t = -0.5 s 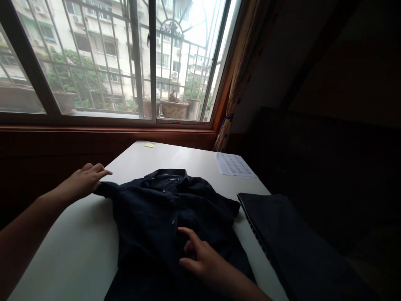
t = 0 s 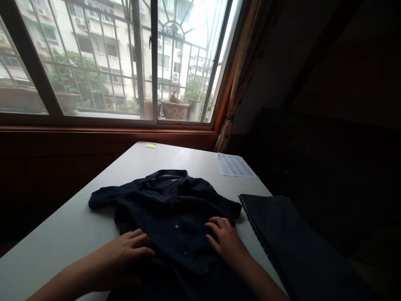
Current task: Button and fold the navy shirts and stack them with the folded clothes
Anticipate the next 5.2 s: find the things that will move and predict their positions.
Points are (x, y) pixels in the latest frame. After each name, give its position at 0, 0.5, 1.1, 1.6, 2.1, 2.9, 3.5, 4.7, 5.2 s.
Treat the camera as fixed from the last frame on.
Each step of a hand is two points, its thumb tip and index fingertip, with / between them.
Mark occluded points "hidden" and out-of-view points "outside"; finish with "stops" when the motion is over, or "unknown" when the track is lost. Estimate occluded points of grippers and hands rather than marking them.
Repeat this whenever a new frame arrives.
navy short-sleeved button-up shirt: (177, 234) (171, 237) (169, 235) (169, 242) (171, 258) (172, 250) (174, 229) stops
left hand: (136, 278)/(156, 259) (124, 262)/(133, 258) outside/(190, 296) outside outside (166, 193)/(173, 183) (174, 198)/(175, 199) (177, 203)/(179, 202) (181, 205)/(180, 203)
right hand: (210, 234)/(205, 226) (206, 233)/(198, 229) (245, 216)/(240, 213) (209, 256)/(201, 250) (212, 249)/(203, 241) (191, 207)/(185, 196) (194, 207)/(191, 203) (192, 201)/(190, 194) (191, 201)/(193, 190)

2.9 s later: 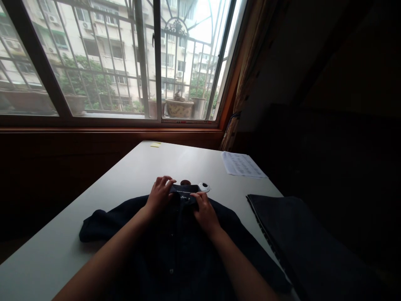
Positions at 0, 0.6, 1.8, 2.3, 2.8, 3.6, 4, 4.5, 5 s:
navy short-sleeved button-up shirt: (177, 251) (179, 230) stops
left hand: (170, 193)/(177, 183) (178, 198)/(180, 198) (181, 203)/(183, 202) (186, 205)/(184, 203) (184, 203)/(184, 203) (178, 206)/(184, 206) (178, 202)/(179, 202) (184, 202)/(184, 201) (181, 204)/(183, 200)
right hand: (195, 207)/(190, 196) (199, 207)/(196, 203) (196, 201)/(195, 194) (196, 201)/(197, 190) (195, 201)/(191, 191) (195, 202)/(192, 203) (194, 205)/(190, 206) (191, 209)/(186, 209) (190, 209)/(185, 211)

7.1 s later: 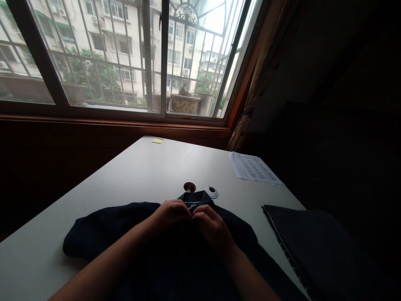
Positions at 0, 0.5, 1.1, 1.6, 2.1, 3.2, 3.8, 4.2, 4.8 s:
left hand: (191, 218)/(191, 218) (190, 217)/(190, 217) (190, 216)/(189, 216) (189, 216)/(190, 209) (190, 216)/(190, 217) (187, 216)/(186, 214) stops

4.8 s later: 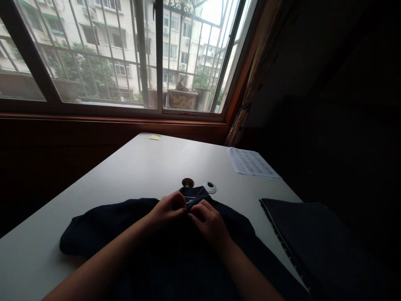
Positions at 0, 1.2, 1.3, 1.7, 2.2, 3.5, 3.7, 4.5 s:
right hand: (192, 215)/(191, 215) (190, 214)/(192, 217) (191, 214)/(192, 217) (191, 214)/(193, 217) (191, 215)/(192, 218) (200, 206)/(195, 203) (200, 206)/(195, 202) (191, 215)/(189, 207)

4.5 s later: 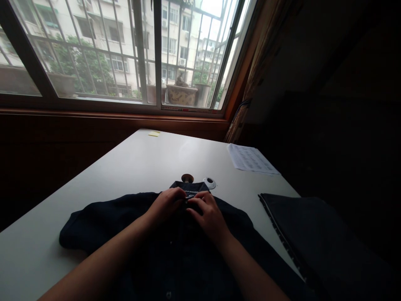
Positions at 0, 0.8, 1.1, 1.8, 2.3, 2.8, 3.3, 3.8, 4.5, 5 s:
left hand: (182, 201)/(186, 199) (177, 193)/(180, 194) (178, 197)/(184, 198) (176, 199)/(185, 199) (182, 198)/(184, 199) stops

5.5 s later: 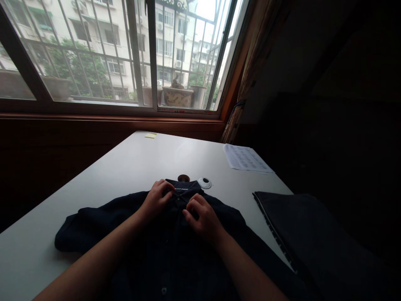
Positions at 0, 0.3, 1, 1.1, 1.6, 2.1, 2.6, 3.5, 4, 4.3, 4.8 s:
left hand: (172, 191)/(174, 192) (173, 189)/(174, 190) (177, 215)/(181, 213) (175, 218)/(182, 213) (177, 218)/(182, 218) (173, 217)/(177, 216) (172, 216)/(175, 215) (173, 217)/(177, 217) (174, 215)/(171, 221) (175, 214)/(170, 221) (174, 216)/(173, 218)
right hand: (186, 210)/(188, 214) (179, 228)/(186, 221) (189, 221)/(187, 217) (190, 218)/(188, 216) (190, 213)/(189, 214) (184, 211)/(184, 212) (182, 213)/(180, 215) (182, 213)/(177, 217) stops

